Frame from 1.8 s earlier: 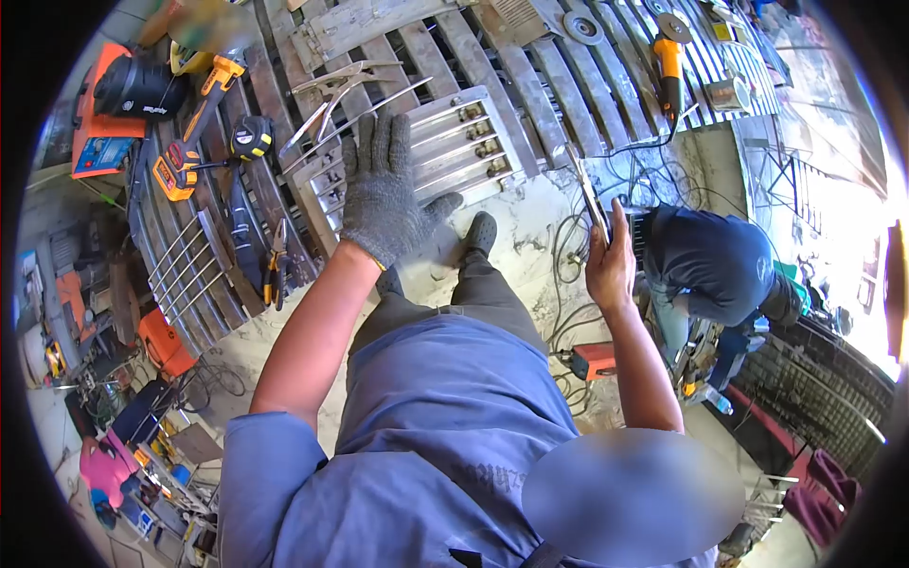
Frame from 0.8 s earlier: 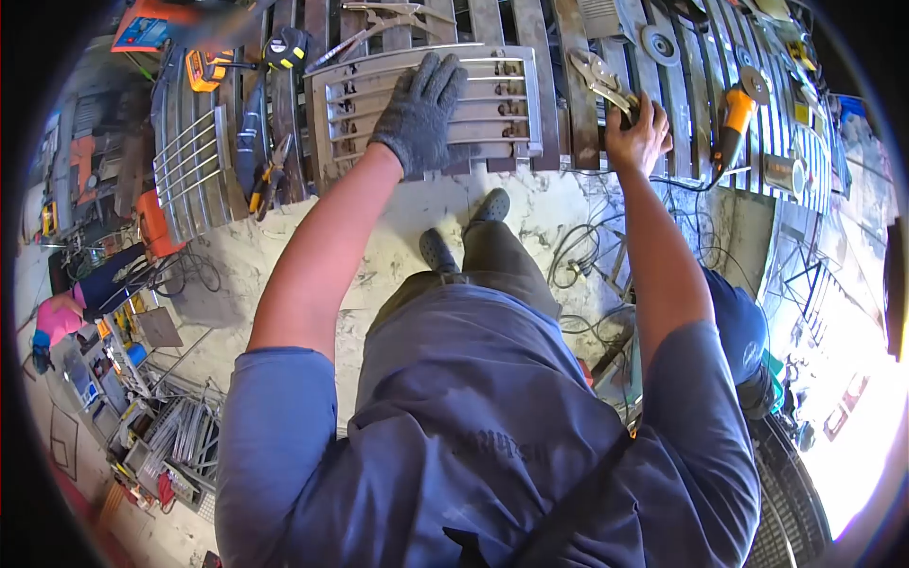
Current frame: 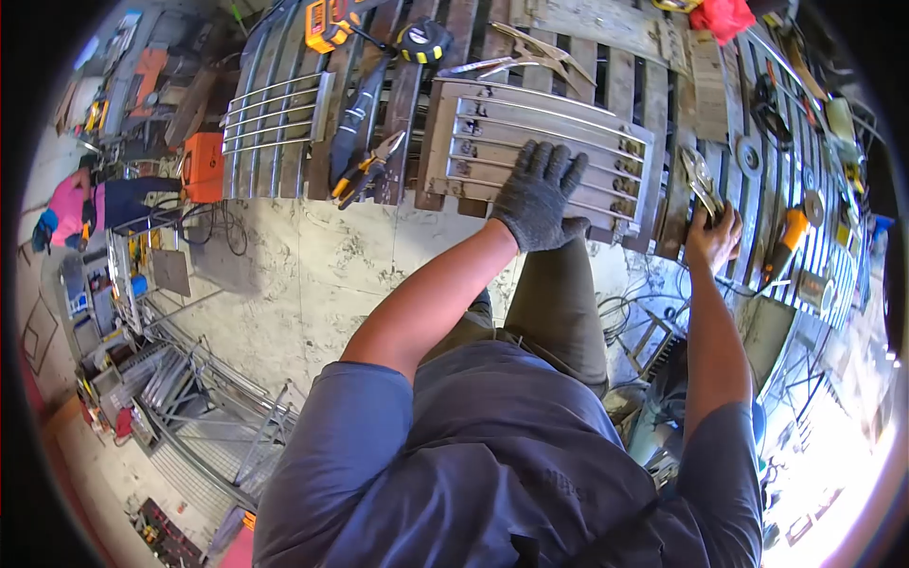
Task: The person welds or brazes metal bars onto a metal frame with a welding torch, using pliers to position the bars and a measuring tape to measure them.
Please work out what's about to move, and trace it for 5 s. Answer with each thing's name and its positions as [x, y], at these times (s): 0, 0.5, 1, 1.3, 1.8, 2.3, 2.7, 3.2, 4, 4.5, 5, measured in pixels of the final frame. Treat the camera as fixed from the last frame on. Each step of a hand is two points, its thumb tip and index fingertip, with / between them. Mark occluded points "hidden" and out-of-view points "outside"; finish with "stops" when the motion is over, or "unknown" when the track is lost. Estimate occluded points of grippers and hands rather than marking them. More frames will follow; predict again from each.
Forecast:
left hand: [585, 222]/[580, 154] [590, 213]/[582, 149] [588, 214]/[582, 156] [596, 214]/[586, 159] [598, 213]/[585, 151] [590, 211]/[583, 153] [593, 214]/[582, 156] [597, 213]/[587, 153] [584, 212]/[579, 164] [580, 204]/[581, 156] [556, 233]/[561, 183]

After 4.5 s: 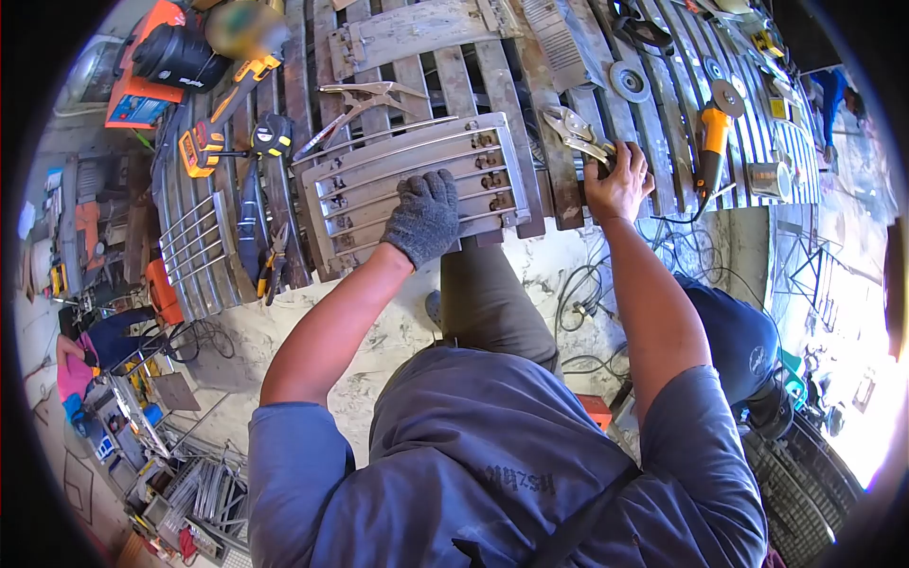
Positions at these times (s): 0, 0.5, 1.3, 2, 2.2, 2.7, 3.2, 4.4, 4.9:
left hand: [459, 217]/[439, 173] [445, 255]/[427, 209] [457, 227]/[428, 169] [454, 232]/[426, 170] [445, 232]/[411, 157] [431, 219]/[428, 134] [454, 215]/[423, 141] [259, 222]/[239, 213] [256, 208]/[246, 206]
right hand: [595, 164]/[619, 141] [594, 160]/[619, 139] [594, 161]/[619, 140] [593, 164]/[623, 140] [601, 165]/[618, 145] [605, 162]/[607, 150] [530, 137]/[548, 124] [495, 296]/[526, 266] [473, 372]/[508, 350]

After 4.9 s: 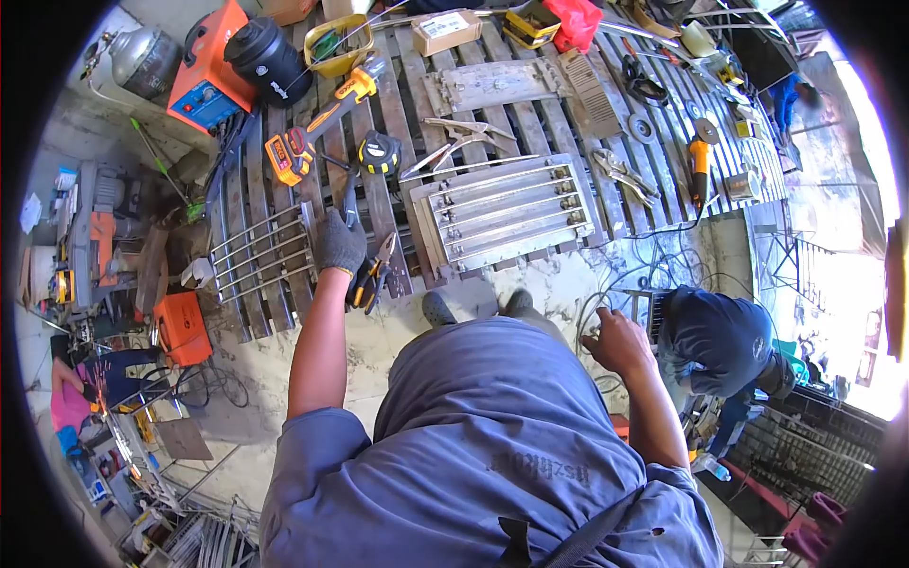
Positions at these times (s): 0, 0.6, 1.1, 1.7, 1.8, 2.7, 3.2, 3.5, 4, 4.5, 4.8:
black TIG welding torch: [348, 200] [298, 250] [591, 272] [597, 249] [599, 230] [696, 229] [704, 241] [687, 216] [514, 200] [474, 190] [471, 191]
left hand: [355, 219]/[339, 218] [317, 281]/[292, 268] [632, 346]/[629, 307] [623, 388]/[626, 334] [613, 393]/[624, 342] [532, 342]/[540, 311] [554, 345]/[557, 311] [556, 337]/[561, 307] [504, 238]/[506, 222] [489, 213]/[489, 200] [485, 210]/[489, 199]
right hand: [583, 340]/[604, 321] [623, 332]/[637, 310] [583, 311]/[560, 287] [594, 295]/[587, 285] [600, 275]/[594, 272] [700, 276]/[719, 234] [714, 289]/[724, 242] [695, 269]/[714, 218] [537, 229]/[536, 186] [500, 213]/[489, 174] [497, 213]/[484, 175]

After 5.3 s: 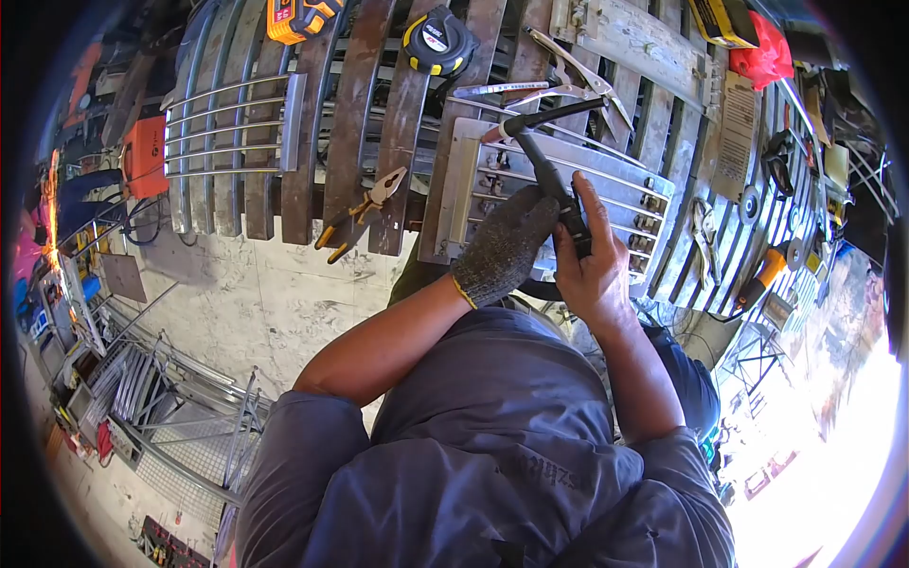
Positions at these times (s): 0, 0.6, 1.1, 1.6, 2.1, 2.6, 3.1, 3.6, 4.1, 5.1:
black TIG welding torch: [547, 173] [546, 172] [545, 173] [545, 172] [543, 175] [543, 176] [542, 177] [543, 177] [586, 213] [542, 209]
left hand: [550, 223]/[565, 206] [543, 227]/[564, 200] [546, 224]/[563, 199] [548, 229]/[561, 200] [544, 238]/[555, 200] [547, 222]/[560, 207] [555, 219]/[558, 208] [547, 235]/[565, 209] [562, 253]/[563, 227] [546, 253]/[555, 241]
right hand: [562, 233]/[581, 175] [564, 232]/[577, 175] [563, 233]/[579, 176] [560, 236]/[583, 179] [560, 236]/[580, 179] [559, 236]/[575, 179] [561, 237]/[576, 180] [559, 236]/[577, 180] [590, 267]/[627, 216] [555, 265]/[576, 213]

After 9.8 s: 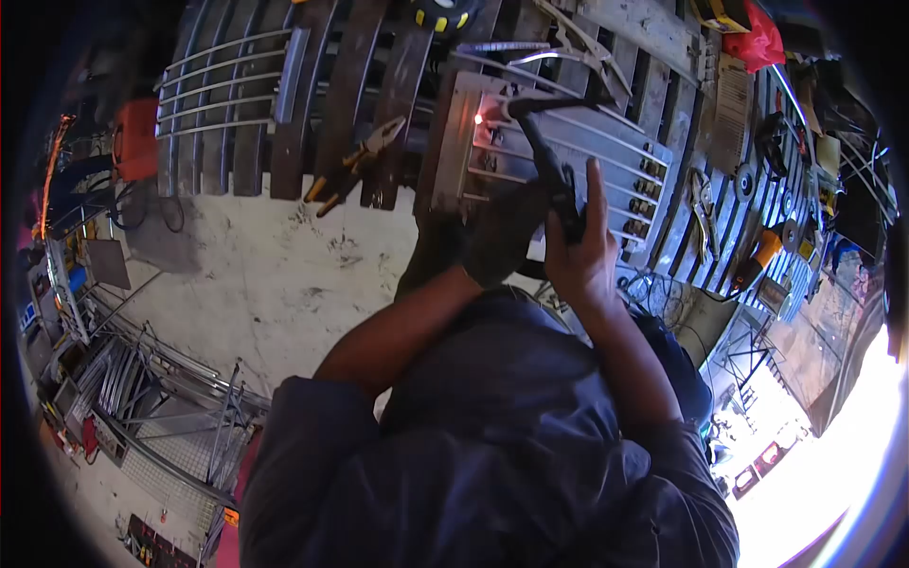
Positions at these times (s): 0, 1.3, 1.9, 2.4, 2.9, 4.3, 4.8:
black TIG welding torch: [547, 159] [534, 179] [533, 181] [534, 180] [531, 180] [532, 184] [577, 201]
left hand: [550, 213]/[557, 185] [534, 210]/[544, 191] [538, 207]/[552, 192] [536, 222]/[552, 202] [529, 226]/[549, 199] [535, 228]/[551, 202] [562, 227]/[561, 213]
right hand: [555, 220]/[595, 163] [545, 238]/[573, 184] [544, 239]/[562, 184] [543, 239]/[570, 184] [543, 241]/[567, 185] [545, 245]/[562, 190] [578, 260]/[620, 208]

